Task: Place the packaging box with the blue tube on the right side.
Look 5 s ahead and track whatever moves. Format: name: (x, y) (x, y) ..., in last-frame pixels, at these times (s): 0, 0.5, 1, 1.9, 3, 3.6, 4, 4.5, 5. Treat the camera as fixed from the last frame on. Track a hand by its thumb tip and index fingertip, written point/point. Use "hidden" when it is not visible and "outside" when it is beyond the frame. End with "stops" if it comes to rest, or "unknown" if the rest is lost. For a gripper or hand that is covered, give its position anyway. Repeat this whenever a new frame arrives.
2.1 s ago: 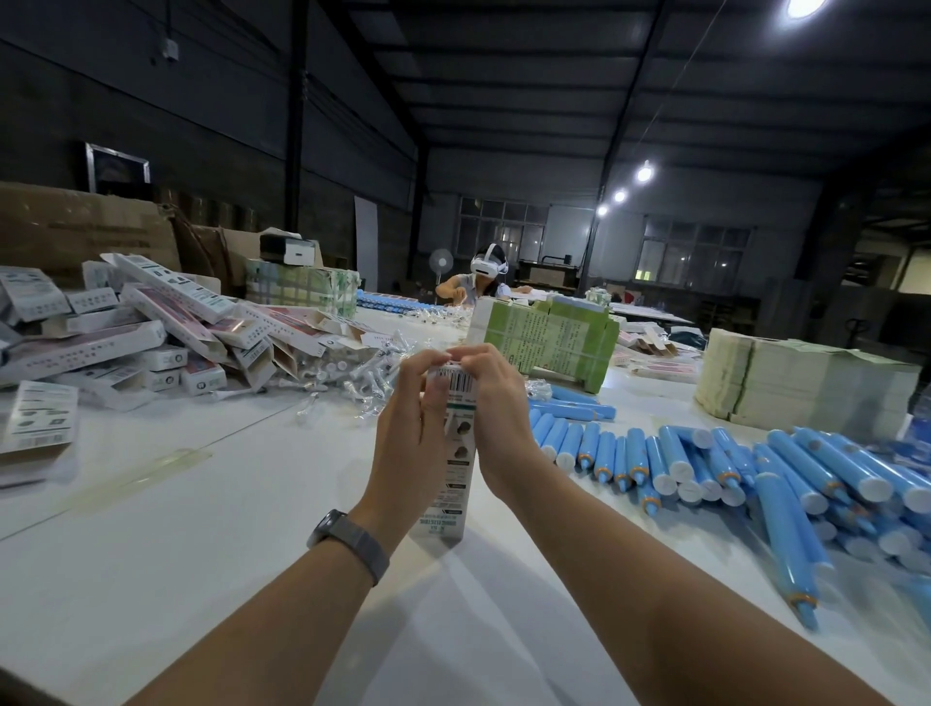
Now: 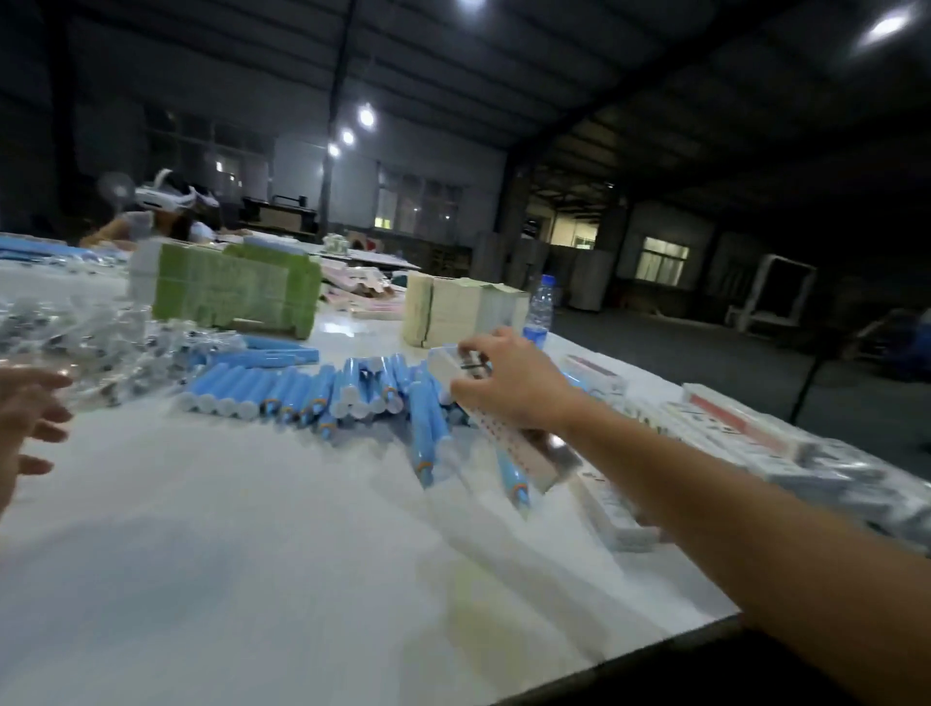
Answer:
white printed packaging box: hidden hidden hidden outside outside (5, 402) (23, 399) (28, 406) (32, 400)

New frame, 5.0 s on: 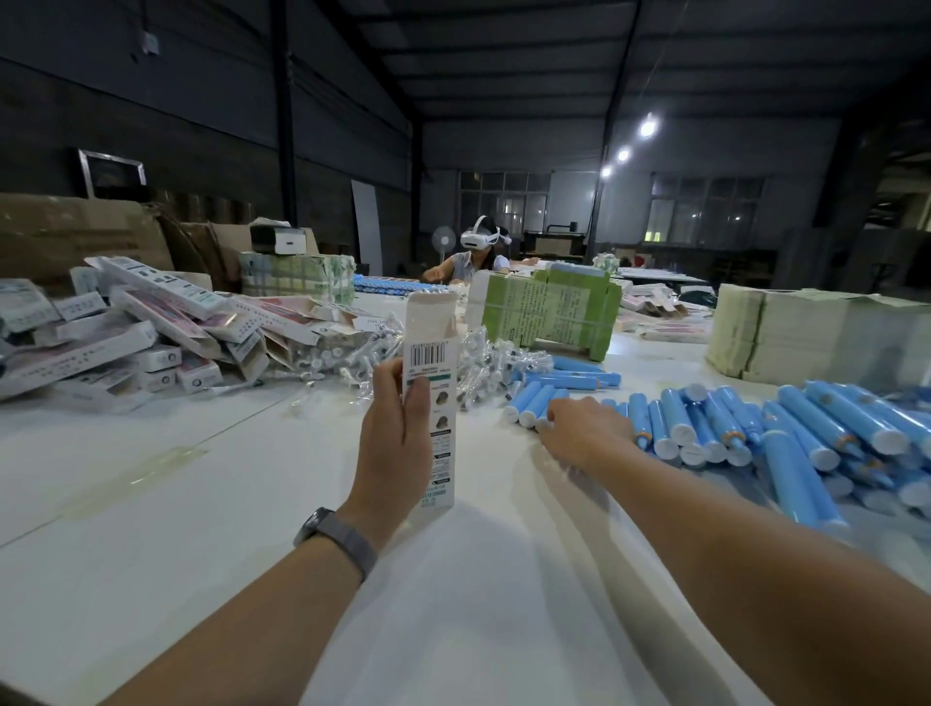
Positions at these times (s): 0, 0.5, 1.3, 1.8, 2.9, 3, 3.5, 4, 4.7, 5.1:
white printed packaging box: (433, 408) (432, 407) (437, 415) (426, 413) (393, 381) (395, 378) (419, 385) (424, 382) (427, 397) (418, 414)
blue tube: (557, 406) (559, 458) (456, 267) (420, 313) hidden hidden hidden hidden hidden hidden
small white part in clear wrapper: hidden hidden hidden hidden (448, 371) (453, 352) (447, 276) (444, 285) hidden hidden
left hand: (422, 376)/(424, 386) (424, 380)/(423, 385) (433, 379)/(416, 377) (426, 372)/(407, 372) (395, 369)/(380, 355) (394, 370)/(382, 358) (411, 382)/(399, 367) (419, 385)/(409, 372) (422, 379)/(414, 372) (412, 373)/(389, 312)
right hand: (549, 419)/(558, 427) (547, 451)/(564, 440) (436, 292)/(463, 238) (404, 288)/(401, 278) (451, 368)/(447, 361) (458, 338)/(458, 329) (449, 262)/(462, 253) (450, 277)/(455, 270) (439, 334)/(443, 334) (420, 346)/(430, 302)

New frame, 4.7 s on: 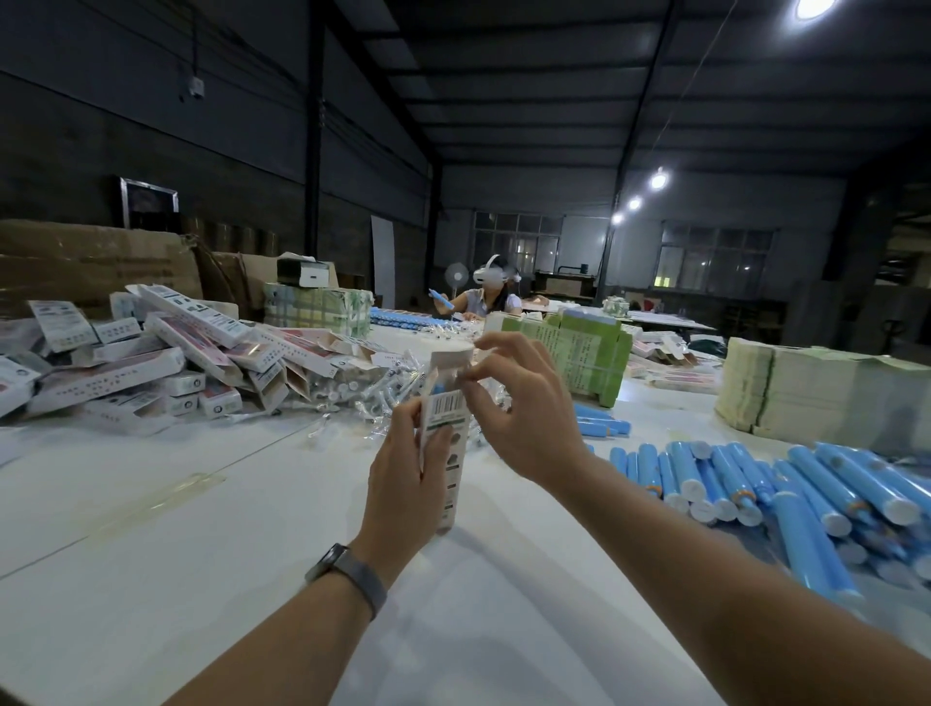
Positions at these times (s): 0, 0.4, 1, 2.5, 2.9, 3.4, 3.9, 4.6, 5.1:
white printed packaging box: (447, 441) (439, 458) (451, 467) (449, 477) stops
left hand: (443, 423)/(435, 415) (435, 418)/(418, 359) (432, 403)/(453, 379) (434, 411)/(442, 379) (435, 408)/(444, 384) (437, 405)/(446, 383) (444, 393)/(451, 381) (440, 386)/(455, 389) (441, 383)/(452, 390)
right hand: (461, 382)/(465, 381) (444, 392)/(457, 353) (467, 407)/(462, 380) (460, 399)/(444, 388) (458, 386)/(444, 395) (449, 389)/(443, 383) (461, 382)/(448, 383) (456, 388)/(449, 386) (456, 390)/(451, 390)

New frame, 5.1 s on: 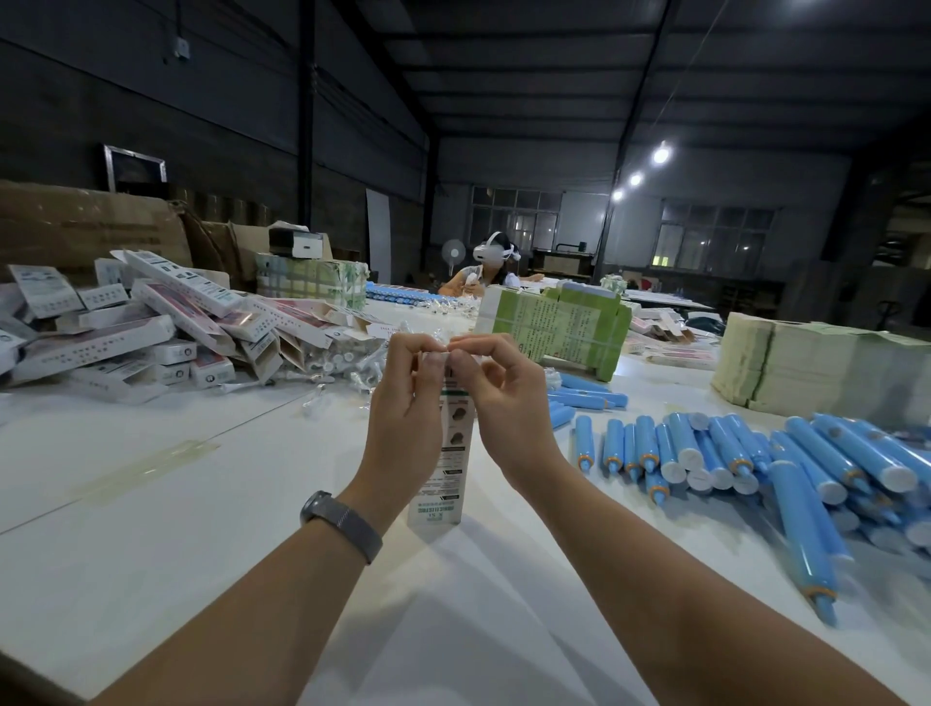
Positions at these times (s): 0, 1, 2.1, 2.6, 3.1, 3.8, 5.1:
white printed packaging box: (448, 441) (448, 441) (447, 440) (446, 440) (447, 442) (449, 439) (478, 437)
left hand: (437, 347)/(449, 353) (432, 350)/(454, 352) (431, 360)/(443, 323) (430, 357)/(446, 338) (431, 356)/(448, 345) (433, 358)/(448, 350) (442, 383)/(455, 346)
right hand: (452, 355)/(448, 354) (445, 355)/(447, 353) (441, 338)/(430, 343) (440, 344)/(430, 351) (439, 344)/(450, 342) (470, 341)/(459, 356) (451, 424)/(508, 323)

